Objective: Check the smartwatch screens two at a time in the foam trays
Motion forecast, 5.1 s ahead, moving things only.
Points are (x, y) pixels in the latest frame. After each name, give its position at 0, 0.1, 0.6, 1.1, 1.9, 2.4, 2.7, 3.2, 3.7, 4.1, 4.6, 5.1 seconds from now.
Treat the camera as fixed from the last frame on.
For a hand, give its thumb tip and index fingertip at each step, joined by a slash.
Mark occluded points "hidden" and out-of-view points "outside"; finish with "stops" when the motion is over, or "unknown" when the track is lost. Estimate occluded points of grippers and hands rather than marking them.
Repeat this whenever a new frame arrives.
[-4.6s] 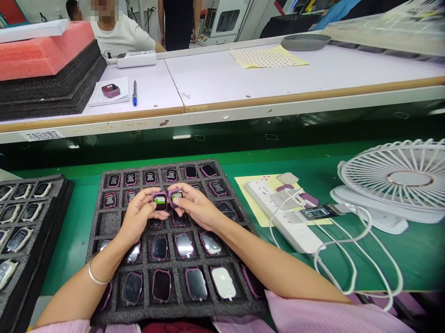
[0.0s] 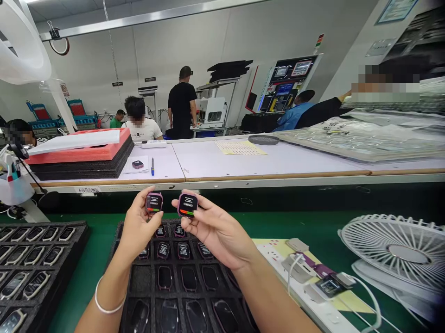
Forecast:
purple smartwatch: (154, 203) (155, 203) (161, 200) (165, 204) (166, 205) (170, 207) (171, 208) (170, 207) (166, 204) (164, 189) (160, 118) (160, 134)
purple smartwatch: (188, 204) (186, 205) (185, 202) (186, 204) (186, 204) (190, 203) (191, 205) (190, 205) (186, 206) (184, 189) (188, 115) (186, 132)
left hand: (164, 212)/(155, 187) (166, 212)/(156, 188) (166, 210)/(158, 184) (169, 212)/(164, 190) (173, 212)/(166, 192) (170, 211)/(168, 191) (171, 210)/(170, 193) (168, 213)/(170, 194) (166, 211)/(165, 190) (167, 197)/(163, 173) (172, 132)/(158, 97) (175, 145)/(158, 114)
right hand: (192, 210)/(184, 192) (190, 210)/(182, 193) (186, 212)/(181, 191) (187, 215)/(182, 193) (184, 213)/(181, 193) (185, 209)/(184, 194) (184, 208)/(185, 195) (184, 213)/(184, 195) (191, 199)/(183, 192) (187, 192)/(181, 177) (189, 132)/(183, 100) (187, 146)/(182, 116)

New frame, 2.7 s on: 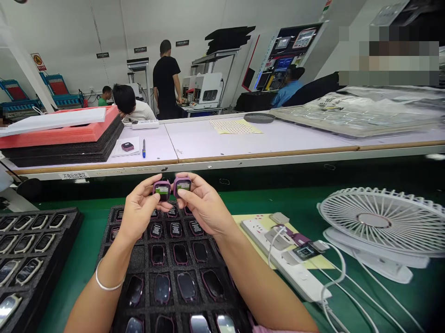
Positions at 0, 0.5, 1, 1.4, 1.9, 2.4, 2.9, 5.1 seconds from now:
purple smartwatch: (162, 191) (161, 190) (157, 187) (154, 171) (143, 80) (145, 103) (149, 186) (122, 297)
purple smartwatch: (183, 187) (182, 187) (178, 188) (175, 170) (178, 75) (177, 99) (170, 185) hidden
left hand: (162, 193)/(161, 176) (159, 196)/(161, 176) (157, 195)/(156, 172) (157, 180)/(153, 154) (160, 100)/(140, 52) (163, 117)/(141, 76) (158, 192)/(151, 171) (89, 296)/(119, 270)
right hand: (176, 190)/(176, 177) (176, 195)/(176, 177) (183, 181)/(175, 174) (179, 173)/(173, 157) (180, 99)/(173, 54) (177, 117)/(172, 78) (171, 189)/(164, 172) unknown

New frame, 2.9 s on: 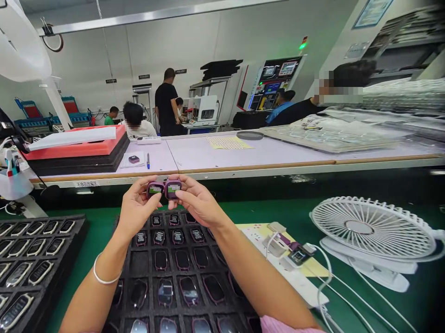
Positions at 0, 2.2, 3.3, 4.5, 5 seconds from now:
purple smartwatch: (156, 191) (137, 272) (121, 261) stops
purple smartwatch: (173, 190) (226, 291) (146, 259) hidden (145, 261)
left hand: (164, 194)/(157, 178) (117, 261)/(136, 248) (118, 254)/(121, 248) (120, 254)/(120, 249) (120, 267)/(118, 244)
right hand: (174, 192)/(169, 179) (230, 290)/(209, 281) (147, 267)/(142, 251) unknown

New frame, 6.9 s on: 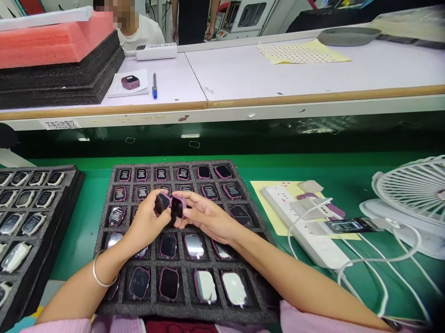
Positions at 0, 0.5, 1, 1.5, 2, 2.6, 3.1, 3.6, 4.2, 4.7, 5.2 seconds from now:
purple smartwatch: (178, 207) (180, 208) (181, 209) (181, 210) (182, 210) (183, 211) (183, 210) (186, 201) (188, 200) (183, 202) (184, 204)
left hand: (169, 210)/(168, 193) (169, 210)/(168, 195) (169, 210)/(167, 194) (169, 212)/(167, 195) (169, 212)/(167, 195) (170, 212)/(168, 195) (171, 213)/(169, 195) (169, 196)/(165, 191) (171, 203)/(168, 192) (174, 209)/(166, 194) (172, 210)/(166, 194)
right hand: (182, 212)/(172, 196) (188, 212)/(172, 196) (189, 214)/(173, 197) (190, 214)/(172, 198) (191, 215)/(172, 198) (192, 215)/(173, 198) (192, 215)/(174, 198) (189, 197)/(177, 188) (187, 207)/(182, 190) (189, 203)/(177, 188) (189, 209)/(177, 191)

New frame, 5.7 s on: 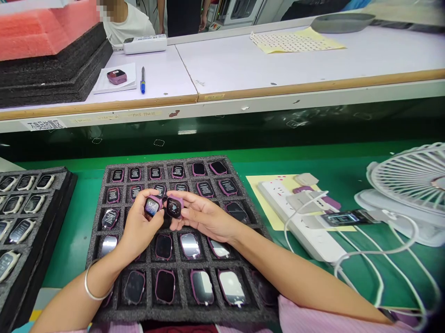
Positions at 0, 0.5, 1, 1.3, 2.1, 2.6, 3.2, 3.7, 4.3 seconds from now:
purple smartwatch: (152, 207) (154, 208) (154, 209) (154, 208) (154, 208) (154, 208) (154, 207) (161, 203) (164, 205)
purple smartwatch: (175, 206) (175, 208) (175, 210) (175, 210) (175, 210) (175, 210) (175, 211) (182, 199) (182, 203)
left hand: (163, 210)/(158, 194) (164, 211)/(160, 196) (165, 212)/(162, 197) (164, 212)/(162, 196) (164, 212)/(160, 196) (164, 212)/(160, 196) (166, 211)/(161, 195) (159, 199)/(159, 190) (164, 206)/(163, 194)
right hand: (181, 211)/(165, 194) (181, 213)/(166, 196) (182, 215)/(167, 197) (182, 215)/(166, 198) (184, 215)/(167, 198) (183, 216)/(167, 199) (183, 216)/(167, 198) (183, 200)/(176, 189) (180, 208)/(174, 195)

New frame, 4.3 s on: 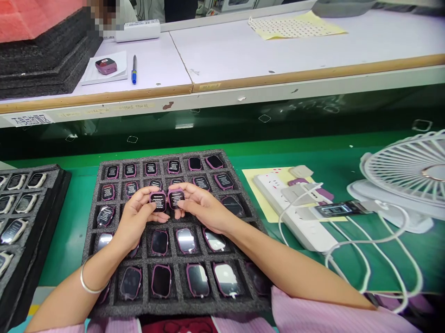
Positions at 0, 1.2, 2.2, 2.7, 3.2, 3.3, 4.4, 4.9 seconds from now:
purple smartwatch: (159, 202) (159, 205) (159, 203) (158, 201) (157, 200) (156, 199) outside hidden
purple smartwatch: (177, 199) (178, 201) (177, 199) (176, 197) (175, 197) (176, 196) (181, 195) (188, 239)
right hand: (175, 204)/(169, 190) (174, 199)/(170, 192) (174, 206)/(169, 192) (173, 206)/(168, 190) (172, 202)/(168, 190) (173, 204)/(169, 190) (180, 205)/(174, 185) (196, 274)/(171, 219)

